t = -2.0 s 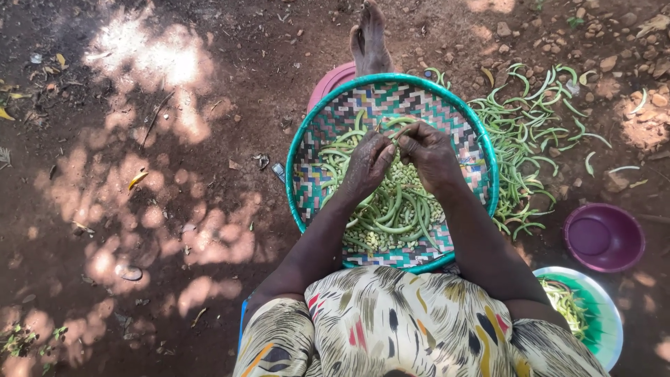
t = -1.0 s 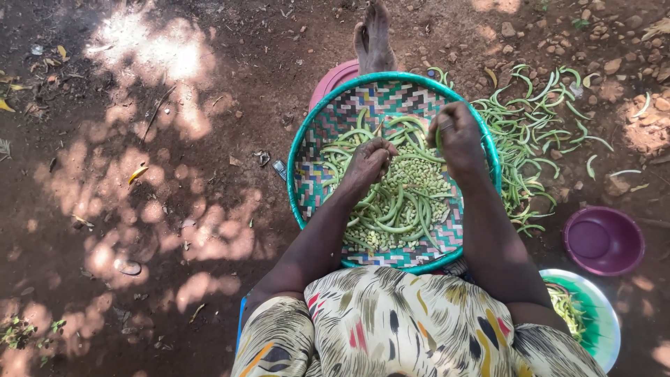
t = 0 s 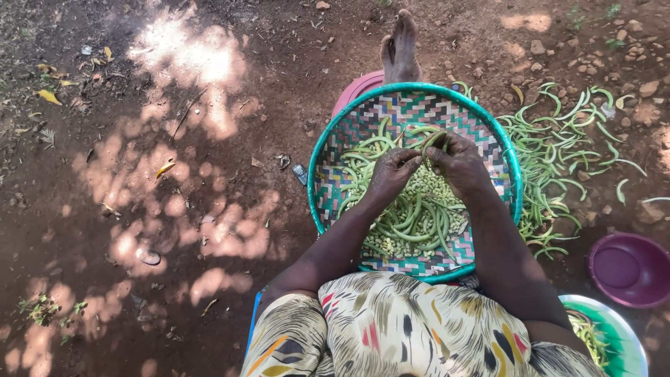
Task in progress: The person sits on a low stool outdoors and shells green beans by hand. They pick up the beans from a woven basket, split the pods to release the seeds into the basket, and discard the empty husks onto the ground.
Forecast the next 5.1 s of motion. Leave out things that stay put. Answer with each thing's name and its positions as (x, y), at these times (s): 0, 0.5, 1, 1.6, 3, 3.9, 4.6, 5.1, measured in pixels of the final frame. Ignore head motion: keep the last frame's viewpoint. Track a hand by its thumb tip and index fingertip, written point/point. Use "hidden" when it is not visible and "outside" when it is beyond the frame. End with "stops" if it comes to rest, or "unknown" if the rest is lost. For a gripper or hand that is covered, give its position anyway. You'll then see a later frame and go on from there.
left hand: (419, 156)/(420, 150) (420, 152)/(425, 152) (420, 157)/(424, 155) (420, 162)/(419, 167) (422, 149)/(421, 153) (415, 150)/(421, 149) (415, 148)/(417, 147) (397, 139)/(404, 140)
right hand: (426, 148)/(425, 143) (426, 148)/(428, 145) (427, 144)/(426, 145) (426, 150)/(423, 153) (423, 143)/(425, 150) (428, 135)/(426, 137) (427, 139)/(423, 143) (523, 120)/(569, 97)

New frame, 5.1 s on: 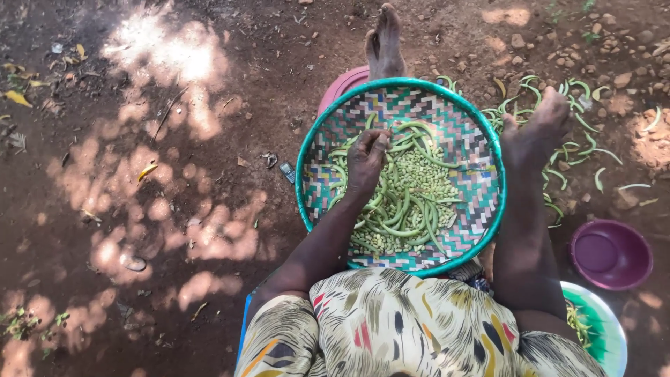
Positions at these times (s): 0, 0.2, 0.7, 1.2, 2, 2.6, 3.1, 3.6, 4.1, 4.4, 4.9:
curved green bean pod: hidden hidden hidden (409, 143) (415, 144) (413, 157) (415, 152) (409, 158) (413, 153) (412, 156) (411, 145)
left hand: (383, 136)/(391, 137) (388, 138)/(395, 148) (408, 146)/(411, 152) (410, 149)/(410, 143) (411, 155)/(414, 154) (412, 159)/(413, 163) (412, 157)/(416, 157) (411, 161)/(408, 165) (411, 152)/(413, 151) (412, 158)/(412, 158) (407, 152)/(403, 154)
right hand: (505, 114)/(549, 91) (455, 139)/(452, 129) (442, 173)/(441, 164) (414, 167)/(410, 165) (408, 145)/(407, 142) (409, 148)/(405, 146) (410, 140)/(406, 139) (406, 149)/(403, 150) (413, 144)/(411, 142) (409, 150)/(409, 149) (403, 152)/(403, 148)

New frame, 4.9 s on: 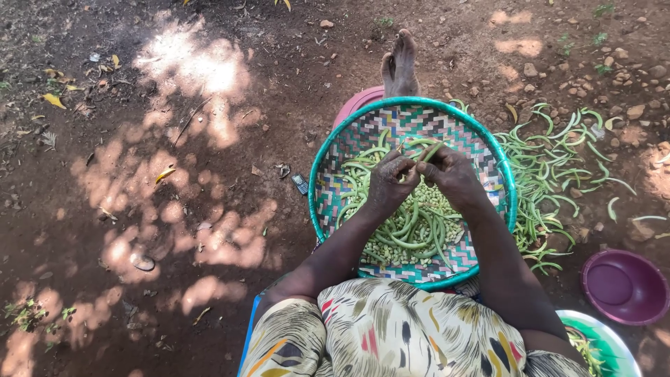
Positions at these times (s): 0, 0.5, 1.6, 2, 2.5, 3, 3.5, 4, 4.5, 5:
left hand: (420, 164)/(416, 167) (406, 162)/(410, 164) (404, 167)/(413, 168) (405, 169)/(417, 168) (421, 162)/(426, 158) (419, 164)/(426, 166) (426, 170)/(422, 170) (420, 166)/(421, 162) (416, 161)/(421, 166) (414, 162)/(417, 162)
right hand: (417, 164)/(416, 160) (421, 166)/(418, 157) (412, 165)/(413, 163) (414, 160)/(414, 159) (428, 152)/(430, 154) (430, 153)/(428, 152) (428, 155)/(431, 158) (419, 155)/(419, 153) (423, 156)/(422, 151) (418, 165)/(419, 160)

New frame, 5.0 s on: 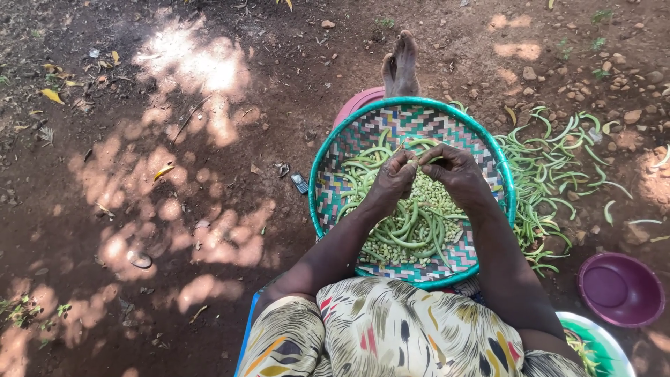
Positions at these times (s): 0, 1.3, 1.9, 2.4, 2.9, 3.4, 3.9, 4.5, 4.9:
curved green bean pod: (418, 161) (416, 158) (418, 158) (489, 127) hidden hidden hidden hidden hidden
long pale green bean pod: hidden hidden hidden hidden hidden hidden (419, 163) (447, 145) (439, 146)
left hand: (415, 164)/(418, 164) (412, 156)/(411, 158) (421, 165)/(418, 157) (397, 150)/(400, 157) (410, 174)/(403, 178) (410, 175)/(397, 177) (420, 164)/(418, 165) (430, 174)/(427, 170) (424, 166)/(425, 164)
right hand: (419, 166)/(420, 161) (415, 163)/(415, 155) (426, 158)/(425, 151) (510, 123)/(513, 119) (474, 139)/(484, 119) (456, 144)/(460, 129) (420, 170)/(414, 165) (439, 149)/(436, 160) (427, 155)/(428, 153)

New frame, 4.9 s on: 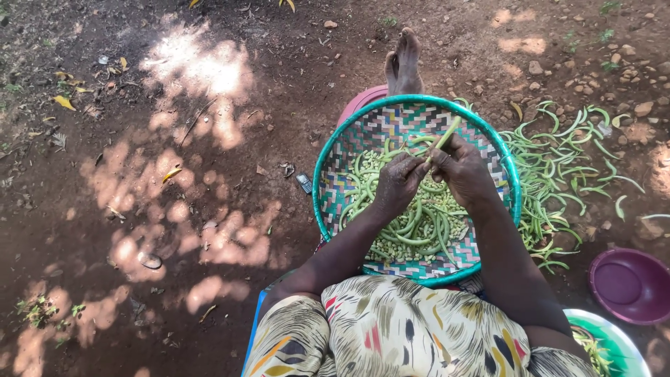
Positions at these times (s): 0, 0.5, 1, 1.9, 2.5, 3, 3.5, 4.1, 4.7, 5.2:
left hand: (427, 161)/(428, 160) (429, 168)/(430, 168) (426, 172)/(426, 174) (424, 161)/(426, 161) (417, 166)/(419, 170) (415, 160)/(418, 166) (418, 154)/(423, 169) stops
right hand: (430, 150)/(431, 148) (435, 146)/(436, 147) (434, 148)/(432, 151) (425, 149)/(431, 151) (421, 157)/(424, 157) (426, 157)/(429, 155) (421, 157)/(426, 157) (424, 153)/(425, 153) (413, 154)/(415, 147) (422, 149)/(421, 149)

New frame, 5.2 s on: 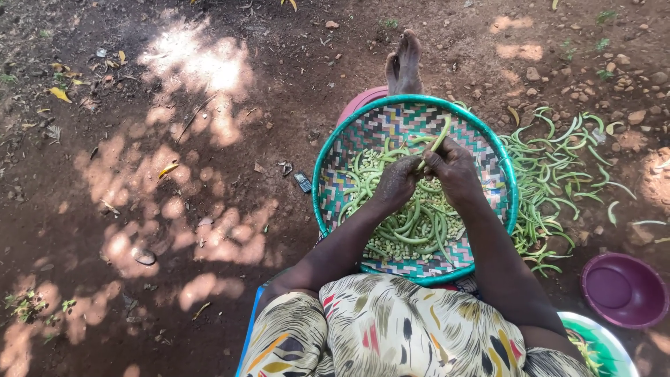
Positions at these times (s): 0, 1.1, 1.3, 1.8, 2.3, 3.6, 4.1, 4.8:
long pale green bean pod: (439, 141) (438, 147) (436, 147) (428, 134) (428, 136) (436, 143) (435, 148) (416, 166)
left hand: (423, 168)/(427, 170) (426, 168)/(427, 171) (420, 163)/(421, 168) (410, 159)/(415, 166) (416, 153)/(417, 159) (422, 155)/(423, 157) (415, 150)/(419, 155) (418, 154)/(418, 158)
right hand: (424, 149)/(422, 149) (430, 150)/(430, 154) (427, 152)/(425, 154) (419, 155)/(420, 151) (419, 156)/(422, 153) (423, 150)/(420, 146) (422, 149)/(418, 139) (418, 161)/(410, 137)

